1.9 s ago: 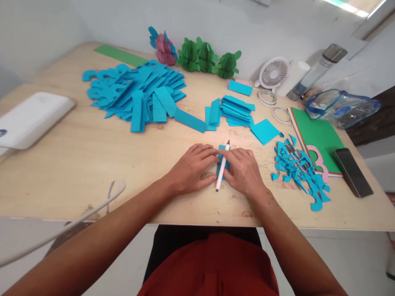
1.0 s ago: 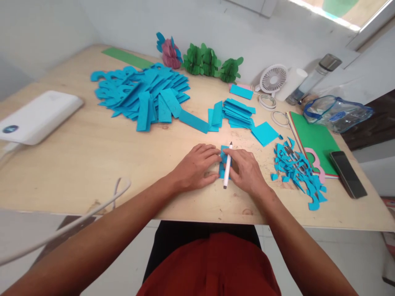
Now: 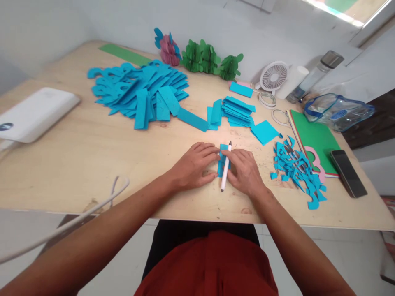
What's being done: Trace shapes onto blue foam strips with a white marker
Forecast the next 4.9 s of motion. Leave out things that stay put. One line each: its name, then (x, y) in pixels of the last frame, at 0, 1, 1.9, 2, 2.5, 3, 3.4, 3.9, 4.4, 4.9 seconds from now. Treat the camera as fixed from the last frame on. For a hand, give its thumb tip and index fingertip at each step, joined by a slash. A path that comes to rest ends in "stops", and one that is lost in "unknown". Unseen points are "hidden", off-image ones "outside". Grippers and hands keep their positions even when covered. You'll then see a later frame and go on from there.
white marker pen: (226, 166) (226, 167) (226, 167) (226, 167) (226, 167) (226, 167) (227, 167) (252, 147) (244, 146) (242, 146)
left hand: (216, 173)/(221, 162) (215, 173)/(223, 161) (215, 173)/(223, 155) (215, 173)/(223, 153) (217, 172)/(222, 155) (216, 171)/(222, 156) (217, 172)/(222, 157) (217, 172)/(221, 160) (216, 172)/(223, 156) (216, 172)/(223, 156)
right hand: (226, 167)/(219, 154) (226, 167)/(218, 151) (226, 167)/(219, 155) (227, 167)/(219, 154) (226, 168)/(219, 155) (226, 167)/(218, 153) (227, 166)/(221, 153) (240, 141)/(234, 143) (229, 145)/(228, 147) (228, 146)/(226, 148)

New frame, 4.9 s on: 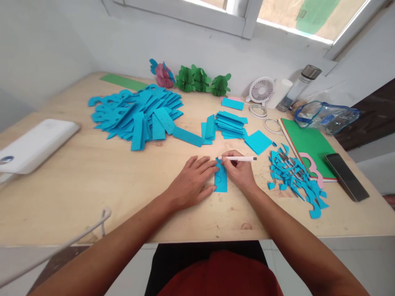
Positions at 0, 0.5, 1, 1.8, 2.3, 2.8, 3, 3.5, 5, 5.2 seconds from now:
white marker pen: (236, 158) (238, 158) (237, 158) (236, 159) (239, 161) (240, 163) (240, 163) (241, 166) (245, 176) (245, 177)
right hand: (223, 159)/(222, 161) (224, 158)/(223, 160) (223, 158)/(222, 161) (223, 159)/(222, 162) (225, 161)/(224, 164) (227, 163)/(226, 165) (227, 164)/(226, 166) (228, 166)/(226, 167) (231, 174)/(229, 175) (231, 176)/(228, 176)

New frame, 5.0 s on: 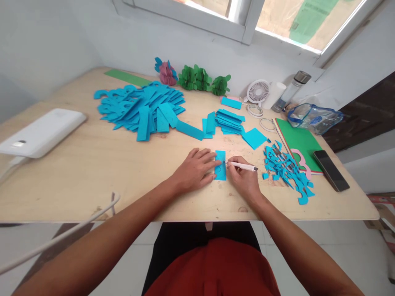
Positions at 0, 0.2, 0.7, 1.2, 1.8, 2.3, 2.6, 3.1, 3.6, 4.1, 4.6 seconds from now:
white marker pen: (241, 166) (241, 167) (241, 167) (244, 168) (244, 173) (242, 178) (242, 181) (240, 186) (241, 188) (247, 186) (236, 189)
right hand: (229, 164)/(227, 165) (229, 165)/(227, 166) (229, 166)/(227, 168) (230, 167)/(228, 169) (231, 170)/(229, 172) (231, 173)/(228, 175) (231, 175)/(228, 176) (230, 179)/(228, 179) (230, 180)/(227, 180) (232, 179)/(228, 179) (227, 180)/(221, 171)

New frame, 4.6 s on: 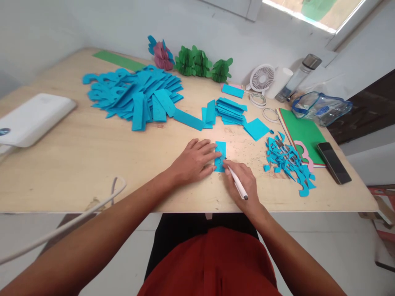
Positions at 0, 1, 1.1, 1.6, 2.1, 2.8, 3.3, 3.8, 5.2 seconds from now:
white marker pen: (237, 182) (243, 174) (241, 176) (239, 176) (239, 176) (240, 176) (238, 176) (240, 176) (246, 174)
right hand: (228, 172)/(221, 163) (226, 171)/(224, 171) (224, 173)/(223, 173) (223, 173)/(221, 174) (224, 173)/(221, 175) (225, 172)/(223, 175) (223, 173)/(221, 175) (225, 173)/(222, 175) (232, 172)/(229, 173)

